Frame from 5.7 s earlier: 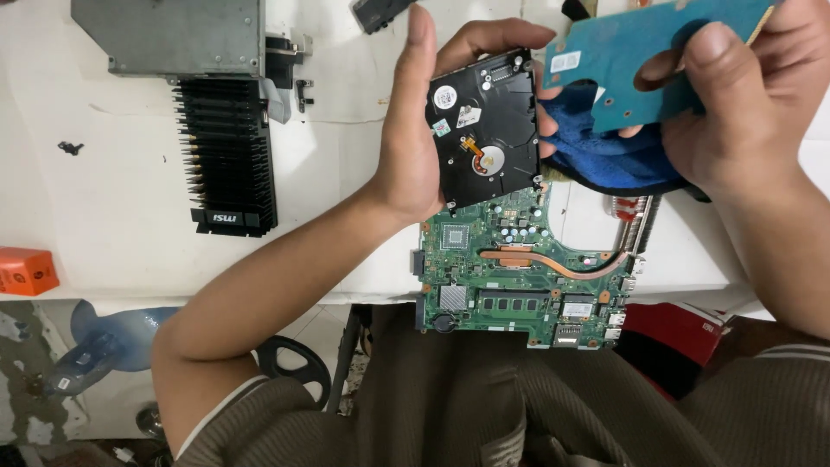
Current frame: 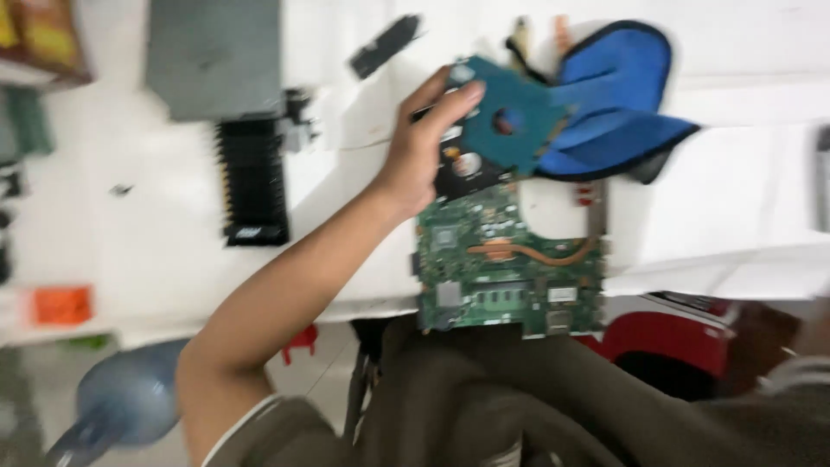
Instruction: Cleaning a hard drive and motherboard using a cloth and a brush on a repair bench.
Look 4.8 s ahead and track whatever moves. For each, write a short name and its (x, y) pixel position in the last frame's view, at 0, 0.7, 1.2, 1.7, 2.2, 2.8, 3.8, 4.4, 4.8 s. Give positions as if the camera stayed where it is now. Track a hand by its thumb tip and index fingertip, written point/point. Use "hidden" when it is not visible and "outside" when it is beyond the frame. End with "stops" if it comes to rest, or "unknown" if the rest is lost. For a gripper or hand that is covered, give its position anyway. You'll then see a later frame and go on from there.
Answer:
black hard drive: (464, 153) (452, 148) (452, 136) (469, 143) (486, 113) (493, 113) (467, 93) (475, 98) (489, 105)
teal hard drive circuit board: (508, 117) (496, 105) (555, 105) (493, 158) (508, 123) (535, 117) (549, 93) (484, 107) (495, 115)
left hand: (472, 92)/(472, 69) (462, 81)/(461, 90) (407, 70)/(473, 76) (480, 109)/(507, 96) (458, 87)/(488, 104) (501, 126)/(513, 89) (491, 111)/(493, 82) (483, 112)/(486, 79) (478, 112)/(496, 79)
right hand: (804, 243)/outside (509, 129)/(515, 73) (562, 129)/(587, 126) (531, 158)/(553, 128) (520, 151)/(549, 70) (547, 100)/(572, 61) (547, 121)/(575, 74) (502, 170)/(514, 106) (506, 171)/(527, 116)

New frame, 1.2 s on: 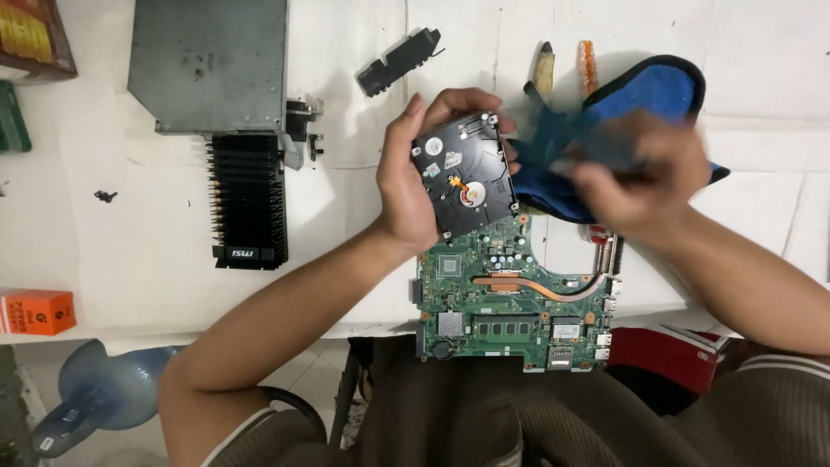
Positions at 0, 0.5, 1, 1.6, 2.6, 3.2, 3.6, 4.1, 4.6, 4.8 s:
black hard drive: (466, 175) (484, 185) (504, 150) (511, 150) (485, 129) (492, 131) (508, 141) (523, 177) stops
teal hard drive circuit board: (577, 143) (507, 197) (525, 159) (555, 156) (572, 131) (501, 141) (513, 152) (527, 186) (531, 182) (524, 184)
left hand: (421, 101)/(493, 112) (499, 152)/(529, 136) (475, 122)/(506, 140) (520, 171)/(533, 123) (511, 155)/(513, 116) (502, 154)/(506, 112) (497, 157)/(518, 116) (519, 174)/(547, 109) (497, 155)/(523, 75) (530, 187)/(532, 87)
right hand: (583, 170)/(609, 169) (546, 196)/(573, 167) (535, 188)/(575, 109) (569, 136)/(599, 98) (567, 159)/(604, 116) (514, 204)/(533, 143) (518, 206)/(547, 154) (505, 230)/(544, 143) (507, 247)/(537, 138) (505, 242)/(528, 140)

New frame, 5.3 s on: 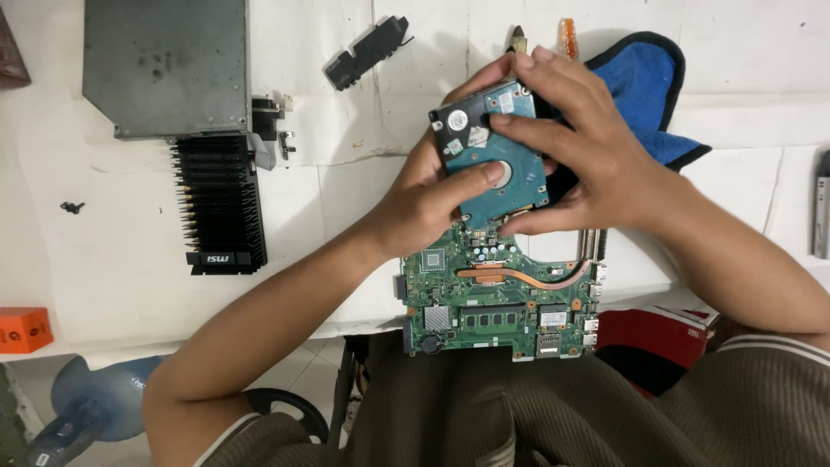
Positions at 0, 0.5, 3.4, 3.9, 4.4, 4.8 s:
black hard drive: (490, 153) (425, 124) (414, 151) (428, 156) (426, 151) (412, 147)
teal hard drive circuit board: (495, 162) (432, 134) (424, 189) (439, 198) (437, 194) (411, 188)
blue cloth with black trim: (635, 104) (566, 133) (553, 130) (565, 135) (536, 132) (480, 135)
left hand: (502, 170)/(503, 63) (431, 144)/(445, 36) (436, 144)/(420, 90) (452, 150)/(439, 96) (449, 141)/(444, 84) (409, 141)/(425, 85)
right hand: (499, 234)/(500, 116) (533, 171)/(538, 124) outside outside (634, 195)/(665, 126) (450, 210)/(432, 152)

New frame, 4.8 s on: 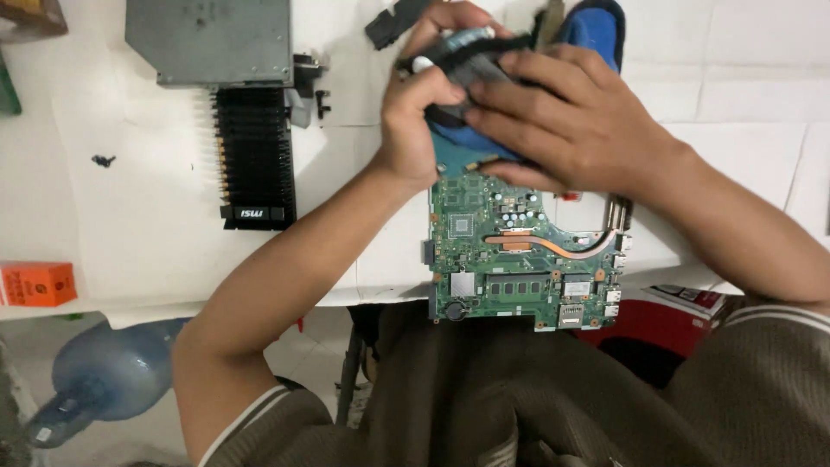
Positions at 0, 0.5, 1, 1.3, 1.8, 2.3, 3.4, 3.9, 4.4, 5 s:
black hard drive: (460, 101) (488, 115) (504, 115) (531, 125) (524, 129) (527, 134) (501, 111) (509, 115) (506, 116) (497, 118)
teal hard drive circuit board: (456, 145) (484, 141) (504, 128) (529, 140) (520, 152) (527, 149) (505, 122) (510, 125) (504, 137) (496, 132)
blue cloth with black trim: (538, 84) (557, 105) (584, 125) (598, 104) (594, 108) (606, 106) (585, 113) (603, 116) (575, 133) (566, 122)
left hand: (458, 95)/(481, 34) (489, 101)/(526, 35) (498, 123)/(521, 52) (510, 145)/(555, 65) (505, 155)/(559, 76) (505, 164)/(559, 76) (479, 135)/(516, 50) (486, 151)/(532, 55) (509, 102)/(546, 58) (486, 78)/(524, 51)
right hand: (487, 175)/(476, 112) (510, 154)/(504, 118) (534, 208)/(512, 155) (559, 155)/(545, 107) (555, 184)/(532, 138) (581, 172)/(549, 117) (556, 196)/(528, 157) (508, 240)/(480, 185) (513, 220)/(494, 150) (528, 202)/(513, 130)

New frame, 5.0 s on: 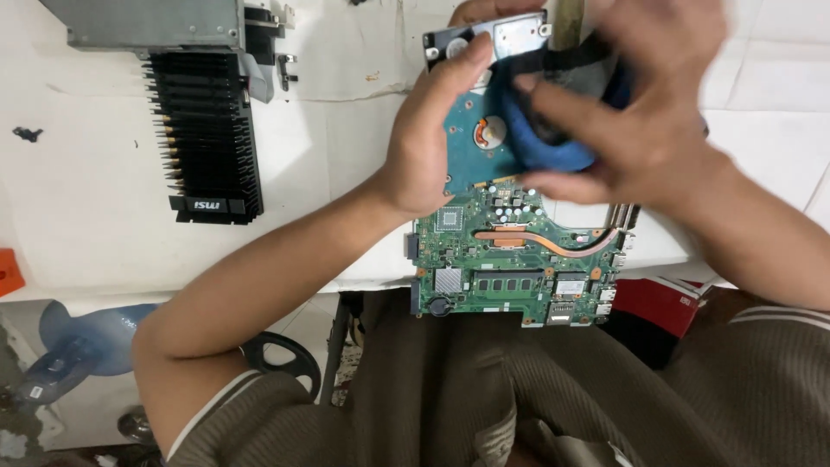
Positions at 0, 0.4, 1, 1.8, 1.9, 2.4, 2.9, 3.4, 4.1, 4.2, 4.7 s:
black hard drive: (493, 104) (498, 108) (504, 118) (519, 135) (519, 135) (491, 96) (475, 93) (457, 85) (448, 83) (450, 78) (476, 97)
teal hard drive circuit board: (490, 122) (496, 128) (503, 135) (523, 153) (508, 182) (498, 112) (483, 111) (469, 99) (462, 95) (462, 92) (487, 104)
blue cloth with black trim: (577, 104) (602, 102) (620, 98) (621, 88) (624, 89) (633, 90) (609, 99) (614, 93) (601, 96) (596, 90) (618, 96)
left hand: (481, 52)/(532, 16) (494, 52)/(546, 16) (502, 75)/(547, 55) (511, 154)/(568, 62) (514, 152)/(570, 75) (474, 113)/(475, 114) (453, 115)/(447, 137) (427, 114)/(442, 129) (420, 121)/(444, 134) (429, 128)/(443, 135) (461, 143)/(460, 156)
right hand: (524, 197)/(513, 108) (531, 186)/(499, 130) (548, 200)/(511, 144) (579, 163)/(554, 104) (560, 182)/(535, 125) (576, 180)/(537, 128) (568, 207)/(522, 148) (541, 210)/(491, 157) (536, 200)/(487, 150) (542, 198)/(486, 149) (521, 203)/(481, 161)

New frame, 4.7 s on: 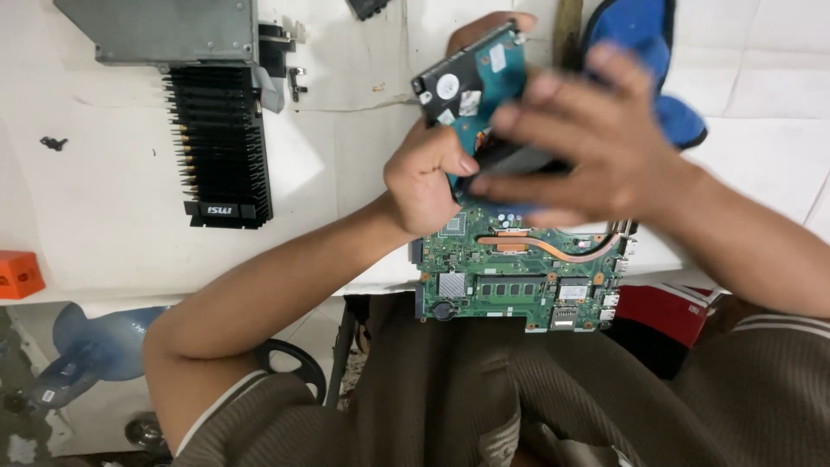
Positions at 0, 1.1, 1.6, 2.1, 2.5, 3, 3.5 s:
black hard drive: (477, 110) (527, 128) (539, 160) (537, 149) (536, 152) (470, 91) (486, 106)
blue cloth with black trim: (610, 110) (611, 109) (619, 106) (604, 129) (610, 116) (770, 51) (793, 65)
left hand: (463, 154)/(462, 166) (519, 173)/(569, 75) (540, 201)/(579, 123) (552, 203)/(581, 94) (547, 179)/(577, 111) (458, 93)/(531, 53) (470, 58)/(512, 10)
right hand: (521, 212)/(482, 171) (534, 207)/(506, 148) (611, 204)/(571, 145) (594, 231)/(547, 178) (601, 192)/(559, 138) (740, 74)/(795, 16) (496, 193)/(501, 121)

